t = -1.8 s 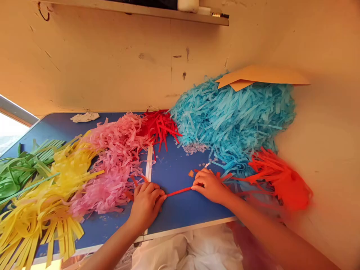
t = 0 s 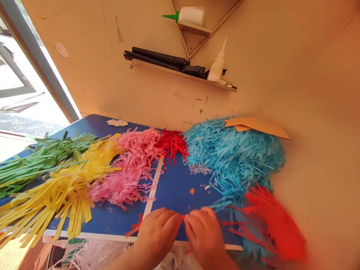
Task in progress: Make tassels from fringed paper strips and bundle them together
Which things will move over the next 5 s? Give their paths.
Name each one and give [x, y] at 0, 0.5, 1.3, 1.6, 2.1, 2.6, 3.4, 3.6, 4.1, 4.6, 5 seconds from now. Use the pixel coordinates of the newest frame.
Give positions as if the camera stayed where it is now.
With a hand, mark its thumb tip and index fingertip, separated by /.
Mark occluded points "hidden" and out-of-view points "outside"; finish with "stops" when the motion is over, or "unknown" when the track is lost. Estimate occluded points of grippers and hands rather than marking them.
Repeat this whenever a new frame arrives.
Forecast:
orange paper tassel: [183, 218] [188, 230] [158, 225] [161, 251] [192, 250] [184, 252] [182, 260] [183, 263] [174, 255] [172, 257] [150, 263]
left hand: [178, 221]/[182, 220] [181, 234]/[190, 230] [157, 221]/[158, 231] [169, 229]/[170, 236] [192, 245]/[196, 252] [194, 252]/[191, 250] [190, 258]/[193, 266] [194, 269]/[193, 266] [190, 259]/[194, 265] [191, 261]/[194, 269] [151, 252]/[154, 254]
right hand: [188, 221]/[183, 225] [188, 230]/[190, 230] [170, 171]/[168, 171] [181, 213]/[178, 216] [201, 245]/[195, 252] [200, 250]/[194, 257] [198, 262]/[195, 262] [196, 263]/[197, 269] [198, 260]/[197, 266] [200, 262]/[197, 267] outside

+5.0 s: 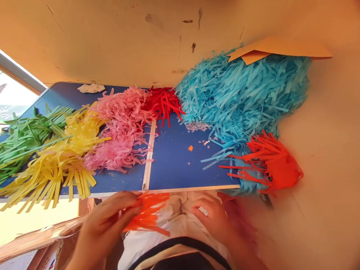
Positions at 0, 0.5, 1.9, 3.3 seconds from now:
orange paper tassel: [144, 211] [178, 229] [181, 219] [191, 202]
white ribbon: hidden hidden [234, 204] [201, 183]
left hand: [144, 204]/[147, 205] [198, 217]/[197, 222] [193, 201]/[190, 211] [196, 178]/[193, 181]
right hand: [190, 209]/[188, 211] [200, 213]/[196, 214] [290, 214]/[288, 200] [204, 188]/[197, 194]

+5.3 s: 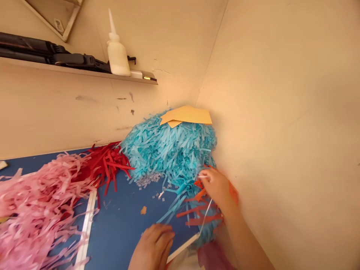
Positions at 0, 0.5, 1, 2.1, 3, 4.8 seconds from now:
white ribbon: [208, 206] [200, 215] [166, 255] [167, 234] [148, 248] hidden
blue paper tassel: hidden [150, 229] outside outside outside hidden
right hand: [200, 175]/[198, 177] [182, 207]/[177, 213] [147, 241]/[146, 250] [157, 233]/[158, 230] [151, 248]/[151, 266] [124, 232]/[118, 230]

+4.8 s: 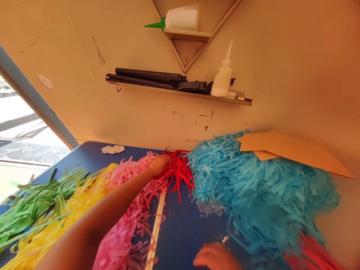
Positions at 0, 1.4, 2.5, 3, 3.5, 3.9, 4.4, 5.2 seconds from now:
red fringed paper sheet: [176, 165] [171, 163] [162, 159] [166, 241] [202, 266] [200, 264] [195, 249] [189, 251]
left hand: [170, 165]/[170, 160] [161, 157]/[167, 150] [158, 173]/[163, 175] outside outside [181, 265]/[194, 258] outside [175, 250]/[176, 254]
right hand: [193, 265]/[186, 255] [166, 181]/[165, 165] [160, 212]/[150, 199] [182, 235]/[160, 225] outside outside outside [202, 242]/[204, 250]

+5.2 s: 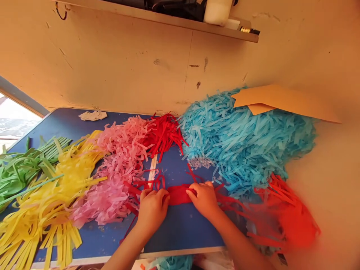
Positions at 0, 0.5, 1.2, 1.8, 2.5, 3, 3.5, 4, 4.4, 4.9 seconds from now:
left hand: [166, 195]/[168, 198] [166, 188]/[165, 192] [170, 198]/[173, 197] [167, 194]/[166, 196] [168, 189]/[171, 186] [173, 191]/[172, 194] [169, 193]/[167, 197] [170, 192]/[166, 199] [170, 194]/[174, 194] [173, 197]/[176, 199]
right hand: [189, 188]/[191, 193] [189, 186]/[191, 192] [194, 198]/[185, 193] [189, 193]/[189, 195] [190, 184]/[193, 184] [183, 189]/[185, 190] [192, 191]/[193, 193] [193, 188]/[195, 192] [191, 187]/[192, 187] [183, 193]/[184, 197]

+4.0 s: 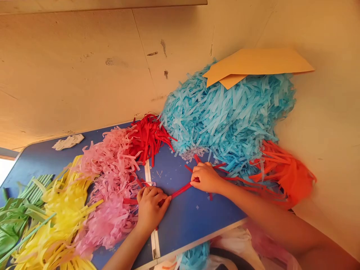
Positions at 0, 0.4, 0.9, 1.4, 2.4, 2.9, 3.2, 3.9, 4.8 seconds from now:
red fringed paper sheet: [181, 191] [181, 191] [179, 192] [181, 189] [181, 191] [179, 242] outside outside [172, 261]
left hand: [169, 194]/[168, 201] [170, 195]/[175, 193] [174, 196]/[178, 197] [173, 195]/[177, 195] [178, 196]/[182, 194] [165, 255]/[176, 253] outside [160, 238]/[164, 244] [201, 233]/[207, 239]
right hand: [192, 181]/[195, 184] [190, 180]/[191, 180] [183, 189]/[186, 192] [189, 186]/[189, 188] [184, 190]/[186, 193] [177, 251]/[175, 255] outside/[195, 260] [201, 208]/[196, 207] [210, 229]/[209, 231]

